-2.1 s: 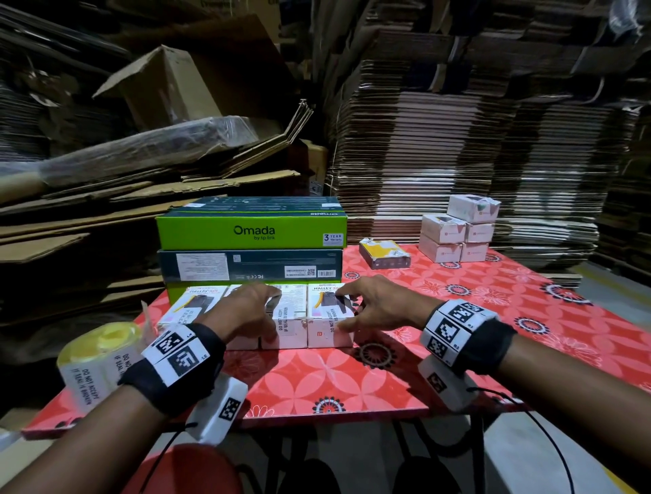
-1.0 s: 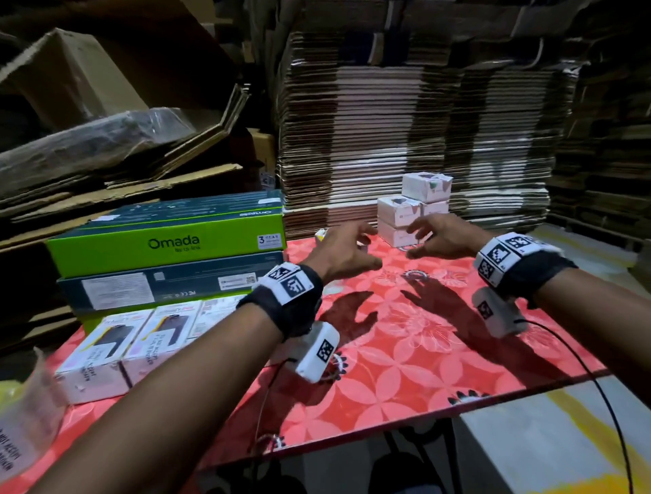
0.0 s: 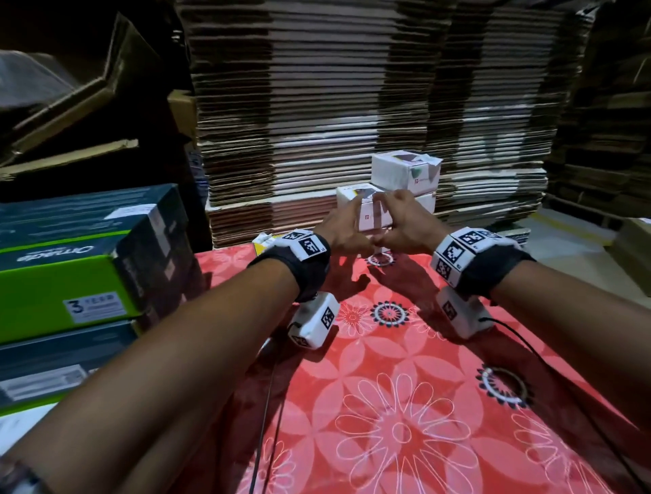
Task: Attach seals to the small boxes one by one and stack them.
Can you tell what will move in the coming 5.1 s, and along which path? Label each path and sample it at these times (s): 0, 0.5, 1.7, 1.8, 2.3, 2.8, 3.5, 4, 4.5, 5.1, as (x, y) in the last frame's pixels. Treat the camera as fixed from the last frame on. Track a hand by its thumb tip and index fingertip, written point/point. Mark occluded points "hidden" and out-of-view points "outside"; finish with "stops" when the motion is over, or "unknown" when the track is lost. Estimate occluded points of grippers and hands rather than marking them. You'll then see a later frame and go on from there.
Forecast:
small white product box: (366, 207) (358, 203) (318, 318) (312, 350) outside outside outside outside outside outside
left hand: (368, 247)/(365, 196) (370, 236)/(348, 210) (306, 343)/(295, 289) (298, 380)/(289, 312) outside/(270, 473) outside/(299, 430) outside outside outside outside/(295, 474)
right hand: (373, 243)/(377, 199) (366, 230)/(367, 201) (335, 342)/(331, 285) (333, 375)/(327, 315) outside/(314, 458) outside/(309, 477) outside outside outside (306, 483)/(303, 482)

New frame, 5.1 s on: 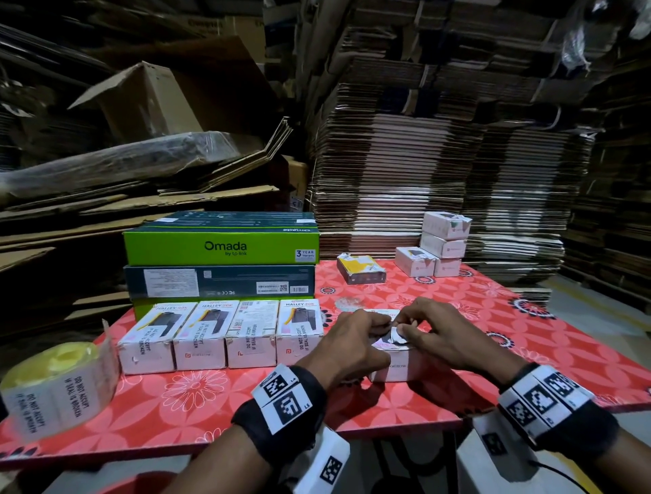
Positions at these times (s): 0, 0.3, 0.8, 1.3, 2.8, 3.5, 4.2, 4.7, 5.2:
white seal sticker: (399, 334) (400, 332) (402, 324) (401, 303) (386, 309) (388, 310) (388, 309) (393, 311) (405, 319)
left hand: (385, 350)/(395, 322) (386, 351)/(389, 322) (385, 353)/(384, 307) (403, 343)/(389, 294) (387, 305)/(385, 307) (379, 307)/(385, 308) (388, 312)/(385, 307) (389, 316)/(381, 319) (387, 362)/(389, 325)
right hand: (399, 327)/(396, 329) (405, 325)/(407, 334) (408, 316)/(410, 328) (407, 299)/(401, 309) (392, 302)/(387, 304) (398, 299)/(390, 304) (393, 313)/(391, 298) (400, 315)/(393, 294) (415, 322)/(414, 317)

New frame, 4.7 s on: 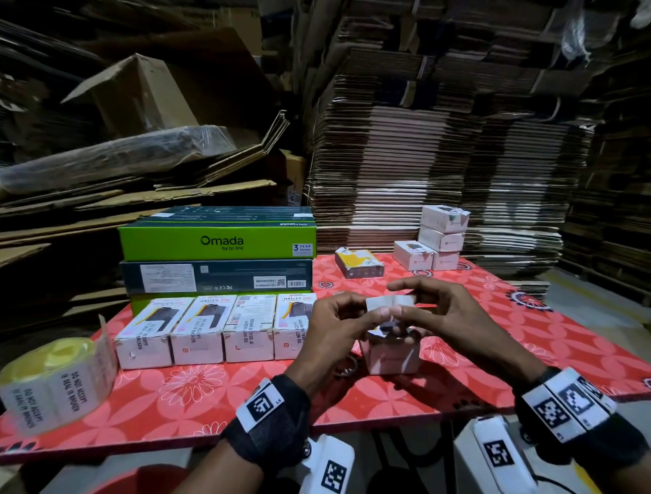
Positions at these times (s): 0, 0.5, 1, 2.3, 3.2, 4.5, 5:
white seal sticker: (390, 305) (401, 312) (396, 327) (398, 336) stops
left hand: (386, 309)/(378, 313) (384, 355)/(386, 319) (391, 352)/(390, 303) (389, 354)/(403, 321) (388, 359)/(405, 325) (388, 359)/(400, 323) (389, 357)/(400, 321)
right hand: (396, 308)/(389, 288) (412, 315)/(411, 310) (407, 331)/(407, 328) (416, 354)/(412, 349) (407, 345)/(402, 337) (398, 356)/(412, 340) (405, 360)/(412, 338)

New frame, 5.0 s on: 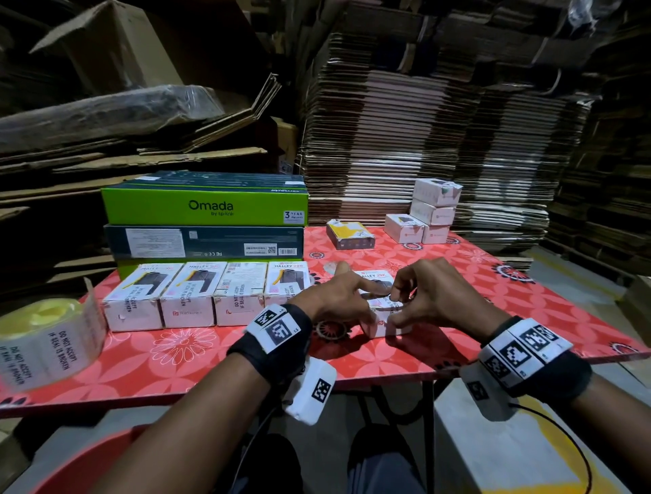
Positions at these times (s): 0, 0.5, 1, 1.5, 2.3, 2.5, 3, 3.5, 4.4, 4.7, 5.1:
left hand: (377, 321)/(389, 289) (377, 322)/(389, 289) (377, 326)/(390, 292) (378, 324)/(390, 292) (377, 322)/(387, 283) (376, 323)/(380, 297) (378, 324)/(374, 279) (380, 326)/(385, 287) (386, 314)/(371, 286) (395, 292)/(366, 299) (371, 288)/(365, 296)
right hand: (393, 325)/(400, 304) (403, 321)/(398, 304) (403, 326)/(399, 305) (396, 329)/(398, 305) (383, 295)/(377, 297) (382, 289)/(375, 294) (399, 300)/(392, 305) (395, 283)/(378, 287) (403, 321)/(404, 302) (398, 292)/(399, 294) (388, 287)/(394, 291)

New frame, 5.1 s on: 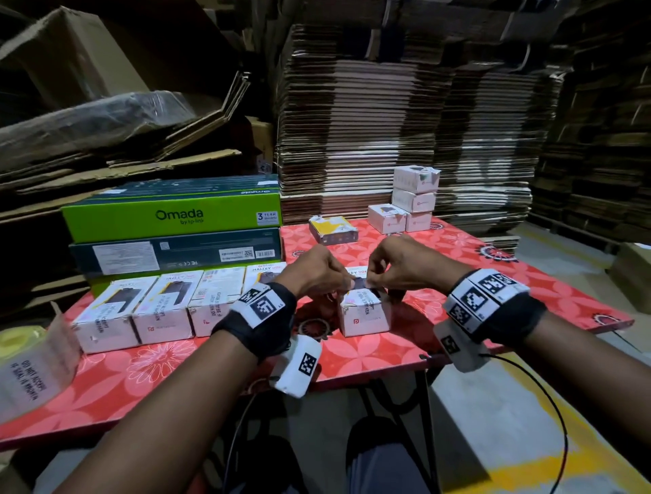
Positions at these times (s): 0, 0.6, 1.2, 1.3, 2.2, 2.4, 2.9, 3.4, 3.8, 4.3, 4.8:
small white product box: (362, 304) (364, 301) (320, 272) (299, 269) (126, 277) (119, 279) (110, 283) stops
white seal sticker: (360, 297) (360, 294) (97, 277) stops
left hand: (350, 284)/(346, 292) (359, 291)/(344, 279) (317, 292)/(291, 272) (293, 287)/(275, 253) (97, 293)/(112, 252) (89, 295)/(103, 256) (75, 301)/(98, 269) (81, 299)/(99, 265) (125, 270)/(126, 232) (250, 253)/(260, 234) (363, 240)/(367, 224)
right hand: (368, 281)/(374, 284) (363, 299)/(359, 275) (321, 290)/(315, 244) (300, 287)/(297, 241) (111, 288)/(136, 249) (104, 289)/(131, 262) (97, 290)/(123, 279) (103, 293)/(128, 258) (126, 270)/(149, 251) (293, 242)/(295, 235) (384, 240)/(387, 233)

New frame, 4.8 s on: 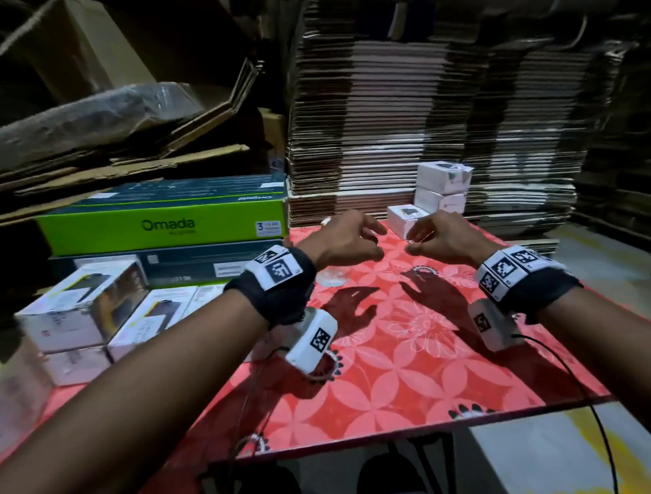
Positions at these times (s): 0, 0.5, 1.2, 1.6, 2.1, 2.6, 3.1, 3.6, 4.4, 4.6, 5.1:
small white product box: (407, 220) (411, 217) (406, 223) (407, 229) (409, 243) (392, 249) (378, 297) (379, 337) stops
white seal sticker: hidden hidden hidden (404, 236) (404, 236) (404, 236) (404, 236) (404, 236) (384, 319) (385, 318) (389, 311)
left hand: (381, 256)/(386, 235) (423, 241)/(416, 224) (409, 242)/(404, 221) (418, 236)/(402, 232) (397, 247)/(395, 227) (382, 261)/(383, 247) (368, 315)/(363, 268) (368, 360)/(364, 309) (377, 361)/(381, 327) (378, 363)/(383, 317) (373, 361)/(375, 301)
right hand: (406, 252)/(409, 243) (423, 235)/(424, 219) (412, 240)/(412, 218) (407, 239)/(407, 214) (413, 243)/(407, 223) (398, 260)/(396, 230) (390, 320)/(382, 281) (391, 367)/(378, 319) (388, 338)/(385, 333) (385, 332)/(381, 331) (387, 323)/(385, 331)

